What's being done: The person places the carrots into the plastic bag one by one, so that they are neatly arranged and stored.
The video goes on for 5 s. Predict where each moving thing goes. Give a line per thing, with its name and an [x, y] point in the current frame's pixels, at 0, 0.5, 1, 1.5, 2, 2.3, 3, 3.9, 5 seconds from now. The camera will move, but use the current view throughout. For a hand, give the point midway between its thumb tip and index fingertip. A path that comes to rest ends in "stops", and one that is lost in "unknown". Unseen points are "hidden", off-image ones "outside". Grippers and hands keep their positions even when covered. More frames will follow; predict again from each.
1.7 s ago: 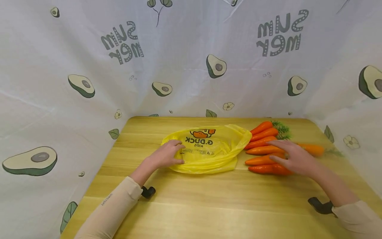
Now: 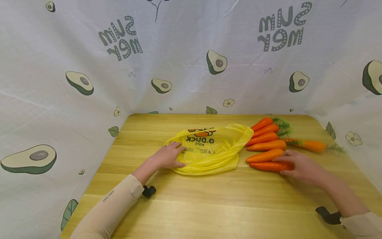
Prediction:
dark orange carrot: [269, 167] [270, 166] [261, 159] [235, 149] [213, 145] [208, 145] [208, 133] [206, 137] [203, 138]
right hand: [285, 169] [286, 166] [276, 159] [249, 149] [227, 145] [220, 144] [222, 132] [219, 135] [215, 135]

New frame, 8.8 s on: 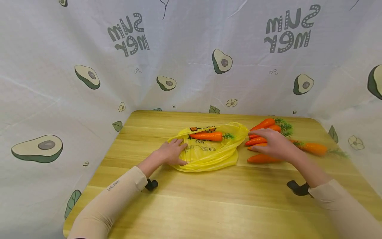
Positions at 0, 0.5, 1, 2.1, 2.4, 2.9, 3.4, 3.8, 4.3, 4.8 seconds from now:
orange carrot: [265, 159] [265, 159] [265, 159] [266, 159] [265, 159] [265, 160] [261, 156] [256, 150] [244, 144] [233, 140]
right hand: [258, 142] [271, 151] [276, 157] [281, 160] [280, 160] [280, 161] [276, 157] [270, 152] [257, 146] [246, 142]

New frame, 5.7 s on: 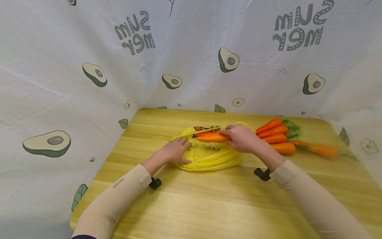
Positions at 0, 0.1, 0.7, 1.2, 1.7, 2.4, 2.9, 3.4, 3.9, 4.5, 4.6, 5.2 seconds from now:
right hand: [230, 139] [228, 140] [226, 138] [225, 139] [223, 139] [229, 136] [243, 135] [257, 136] [271, 140] [279, 145] [282, 146] [288, 150]

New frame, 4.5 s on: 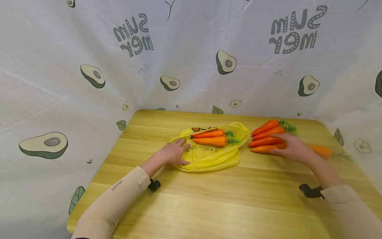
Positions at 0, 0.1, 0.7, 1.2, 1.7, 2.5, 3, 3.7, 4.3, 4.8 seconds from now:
orange carrot: [268, 149] [268, 149] [271, 150] [271, 151] [272, 151] [272, 151] [271, 151] [267, 147] [257, 142] [240, 139]
right hand: [276, 146] [278, 146] [285, 151] [287, 151] [286, 152] [286, 152] [286, 152] [282, 149] [268, 144] [255, 142]

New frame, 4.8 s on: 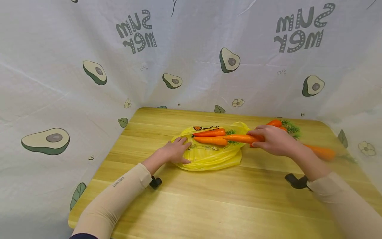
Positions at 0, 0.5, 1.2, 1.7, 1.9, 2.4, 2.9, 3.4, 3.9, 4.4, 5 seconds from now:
orange carrot: [242, 139] [227, 139] [210, 144] [208, 145] [208, 146] [209, 147] stops
right hand: [257, 142] [240, 141] [222, 145] [218, 148] [219, 149] [222, 149] [223, 149] [233, 143] [254, 137] [270, 139] [279, 142]

